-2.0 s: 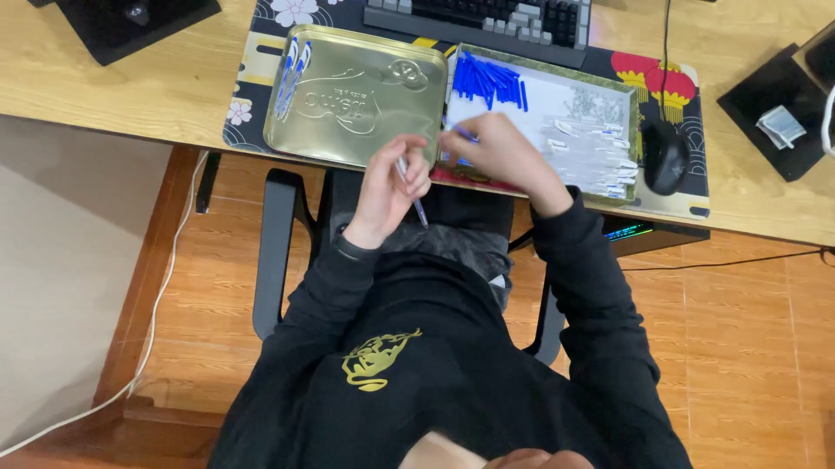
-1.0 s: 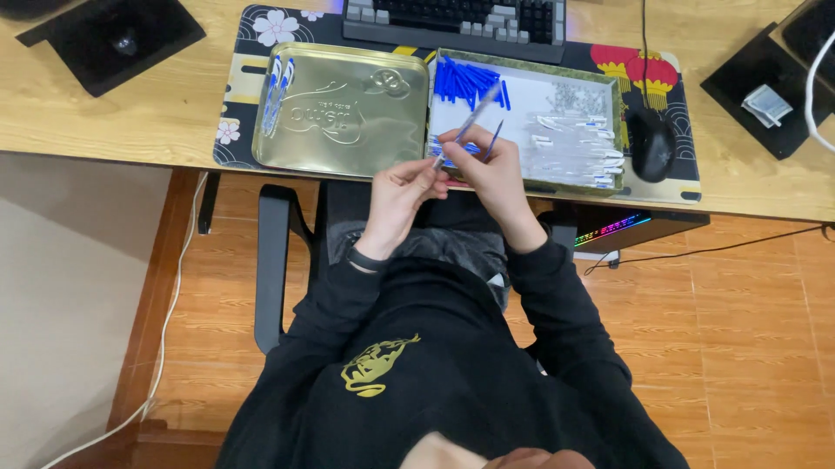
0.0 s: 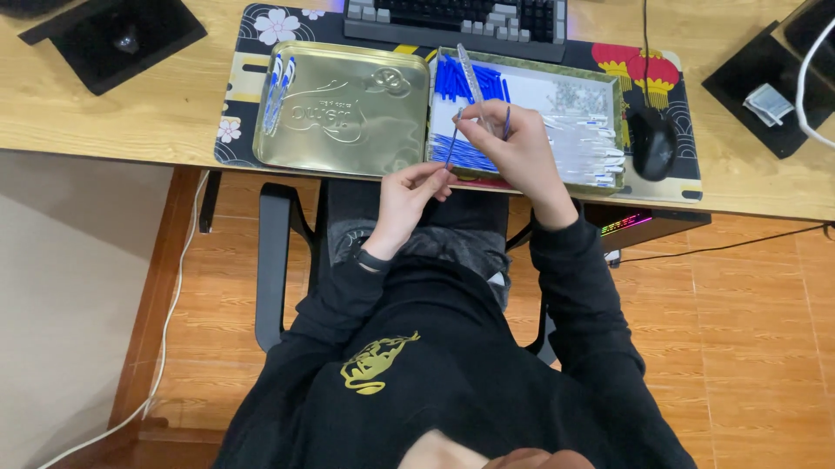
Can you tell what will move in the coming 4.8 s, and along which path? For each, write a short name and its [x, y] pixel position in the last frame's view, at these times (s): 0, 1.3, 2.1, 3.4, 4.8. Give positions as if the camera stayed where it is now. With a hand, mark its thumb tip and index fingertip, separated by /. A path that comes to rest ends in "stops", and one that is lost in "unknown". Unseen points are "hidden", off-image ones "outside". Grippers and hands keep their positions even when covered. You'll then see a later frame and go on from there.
thin blue ink refill: [508, 121] [552, 76] [459, 136] [558, 72] [651, 151]
clear pen barrel with white clip: [474, 89] [549, 68] [432, 112] [537, 55] hidden
thin blue ink refill: [453, 141] [429, 119] [428, 131] hidden hidden
left hand: [444, 173]/[450, 165] [422, 154]/[428, 146] [433, 164]/[438, 157] [416, 154]/[427, 147] [355, 119]/[362, 113]
right hand: [461, 123]/[459, 123] [546, 98]/[555, 98] [430, 142]/[426, 138] [537, 75]/[537, 73] [632, 139]/[624, 131]

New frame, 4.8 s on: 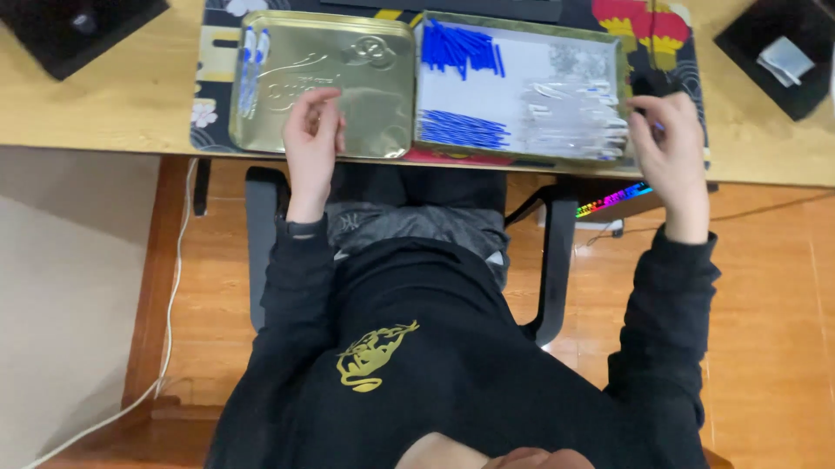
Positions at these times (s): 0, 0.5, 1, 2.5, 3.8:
thin blue ink refill: [656, 126] [635, 151] [627, 191] [491, 186] [492, 188]
clear pen barrel with white clip: [257, 65] [250, 47] [336, 85] [420, 155] [429, 162]
left hand: [333, 103]/[341, 96] [258, 77]/[260, 70] [331, 106]/[335, 77] [418, 145]/[436, 142] [430, 155]/[433, 136]
right hand: [635, 113]/[627, 104] [624, 115]/[606, 114] [633, 153]/[592, 137] [464, 168]/[451, 154] [460, 174]/[449, 166]

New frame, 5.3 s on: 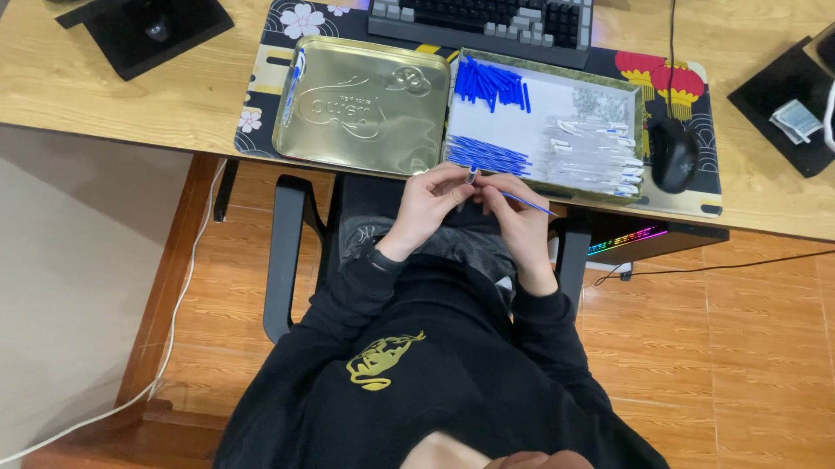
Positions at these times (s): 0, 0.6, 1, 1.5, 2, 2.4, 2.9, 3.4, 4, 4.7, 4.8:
thin blue ink refill: [518, 198] [530, 191] [556, 202] [637, 175] [547, 95] [538, 53] [544, 52] [502, 163] [515, 132] [518, 110] [518, 108]
clear pen barrel with white clip: [468, 181] [473, 191] [474, 196] [485, 188] [457, 156] [456, 151] [461, 156] [447, 154] [479, 134] [498, 83] [497, 84]
blue pen clicker stem: hidden [495, 184] [501, 187] [563, 157] [529, 119] [545, 96] [533, 98] stops
left hand: [476, 187]/[478, 172] [484, 197]/[479, 181] [488, 203]/[482, 186] [484, 197]/[490, 187] [457, 168]/[461, 159] [455, 164]/[462, 155] [461, 169]/[464, 160] [444, 159]/[429, 138] [464, 175]/[471, 169] [467, 177]/[479, 178] [467, 176]/[478, 180]
right hand: [485, 185]/[476, 181] [493, 182]/[490, 175] [509, 181]/[508, 174] [579, 147]/[574, 143] [517, 102]/[516, 104] [532, 76]/[541, 78] [530, 61]/[534, 89] [479, 174]/[468, 161] [469, 147]/[471, 143] [475, 121]/[509, 140] [470, 120]/[505, 142]

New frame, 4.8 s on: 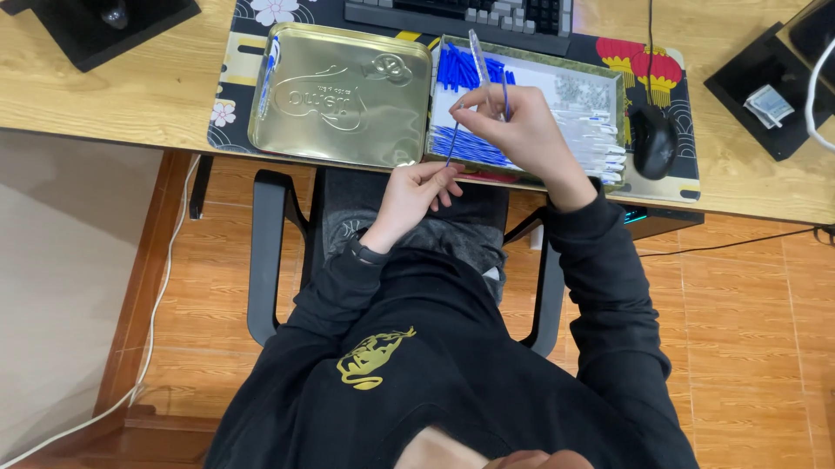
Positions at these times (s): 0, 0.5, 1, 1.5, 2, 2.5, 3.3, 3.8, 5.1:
thin blue ink refill: [505, 98] [573, 51] [575, 58] [567, 70] [481, 122] [483, 112] [499, 105] [633, 106] [559, 154]
clear pen barrel with white clip: [483, 73] [569, 45] [569, 53] [558, 63] [461, 107] [485, 107] [491, 100] hidden hidden
left hand: [453, 168]/[465, 172] [455, 167]/[466, 170] [457, 170]/[468, 179] [458, 172]/[469, 177] [453, 165]/[469, 171] [436, 154]/[454, 153] [435, 152]/[453, 153] [444, 157]/[460, 159] [274, 83]/[271, 68]
right hand: [456, 111]/[492, 133] [561, 78]/[567, 82] [556, 75]/[576, 85] [554, 87]/[570, 99] [449, 135]/[440, 130] [486, 123]/[492, 128] [488, 114]/[491, 102] [604, 116]/[623, 133] [553, 159]/[540, 153]

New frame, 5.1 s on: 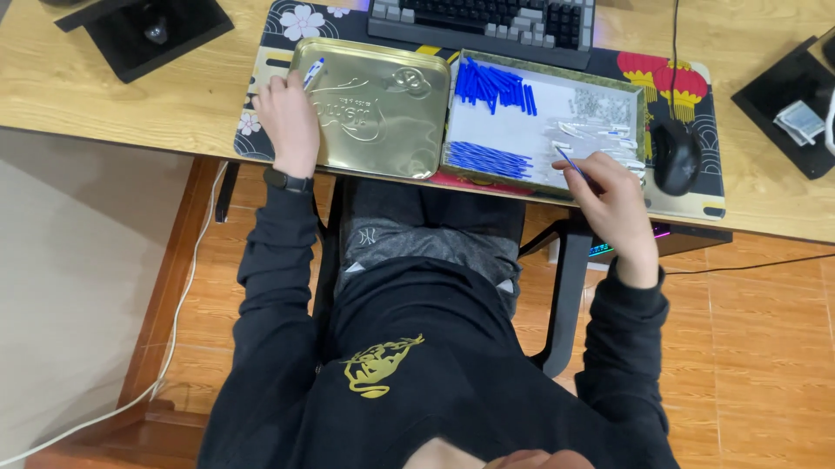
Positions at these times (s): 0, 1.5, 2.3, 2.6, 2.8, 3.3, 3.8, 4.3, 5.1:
thin blue ink refill: [574, 165] [519, 204] [529, 199] [546, 197] [553, 182] [558, 195] [700, 92] [510, 45] [476, 109]
clear pen barrel with white clip: [307, 79] [461, 179] [474, 194] [474, 195] [479, 193] [487, 205] [491, 198] [485, 194] [427, 159]
blue pen clicker stem: hidden hidden hidden hidden hidden [507, 191] [625, 97] hidden hidden
left hand: [298, 93]/[296, 78] [463, 176]/[465, 168] [473, 191]/[473, 175] [478, 196]/[475, 179] [485, 204]/[478, 188] [489, 216]/[485, 198] [489, 211]/[491, 197] [485, 208]/[489, 195] [424, 154]/[403, 108]
right hand: [568, 171]/[555, 164] [497, 184]/[485, 172] [505, 187]/[486, 185] [535, 179]/[499, 179] [537, 181]/[511, 166] [519, 184]/[516, 180] [638, 78]/[633, 79] [495, 64]/[502, 71] [459, 111]/[466, 125]

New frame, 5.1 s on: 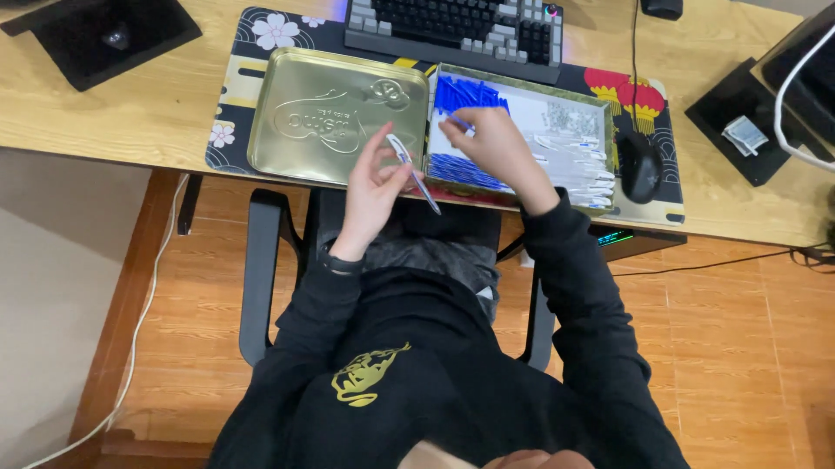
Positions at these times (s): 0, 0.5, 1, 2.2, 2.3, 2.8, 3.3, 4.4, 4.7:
thin blue ink refill: [461, 124] [484, 159] [588, 117] [556, 91] [548, 81] [484, 142] [468, 128] [611, 155] [613, 121]
clear pen barrel with white clip: [414, 173] [437, 160] [559, 81] [555, 86] [543, 72] [456, 119] [466, 123] [581, 173] hidden
left hand: [410, 168]/[388, 123] [425, 172]/[434, 164] [443, 186]/[452, 181] [438, 182]/[446, 176] [437, 182]/[447, 176] [432, 178]/[444, 162] [430, 176]/[442, 171] [442, 184]/[455, 180] [444, 184]/[457, 180]
right hand: [444, 126]/[450, 139] [429, 164]/[431, 154] [549, 84]/[534, 84] [545, 111]/[558, 114] [537, 89]/[539, 105] [451, 155]/[449, 148] [462, 144]/[496, 139] [594, 178]/[594, 177] [611, 133]/[597, 135]

